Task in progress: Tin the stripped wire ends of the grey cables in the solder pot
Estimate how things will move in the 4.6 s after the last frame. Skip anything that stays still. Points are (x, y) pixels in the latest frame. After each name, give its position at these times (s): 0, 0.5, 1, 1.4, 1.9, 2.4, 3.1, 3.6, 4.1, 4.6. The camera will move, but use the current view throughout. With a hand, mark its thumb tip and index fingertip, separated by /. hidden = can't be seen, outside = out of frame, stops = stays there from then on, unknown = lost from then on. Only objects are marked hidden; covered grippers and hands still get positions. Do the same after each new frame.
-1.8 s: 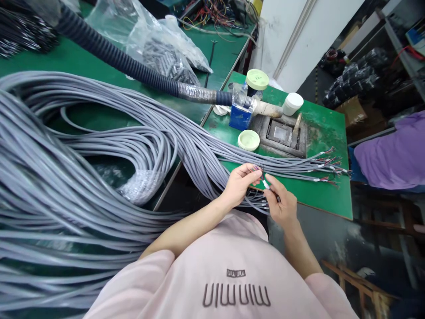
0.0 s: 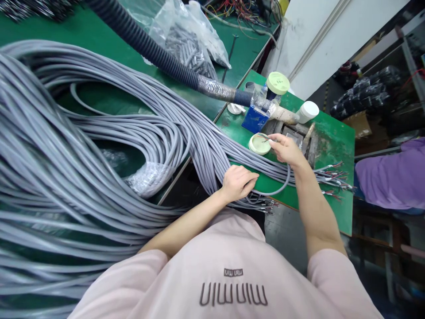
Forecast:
grey cable with stripped wire ends: (288, 179) (304, 171) (302, 172) (302, 173) (302, 172) (301, 189) (279, 199) (276, 199) (274, 200) (293, 194)
left hand: (255, 181)/(259, 178) (255, 181)/(259, 179) (255, 181)/(259, 178) (255, 181)/(258, 178) (254, 180)/(258, 178) (254, 180)/(258, 178) (274, 187)/(269, 191) (274, 185)/(270, 183) (270, 185)/(258, 189) (257, 174)/(250, 180)
right hand: (269, 142)/(267, 140) (299, 142)/(299, 138) (297, 143)/(296, 140) (296, 143)/(295, 140) (295, 143)/(294, 140) (300, 151)/(298, 145) (274, 202)/(274, 185) (272, 203)/(271, 186) (271, 205)/(267, 190) (288, 197)/(292, 181)

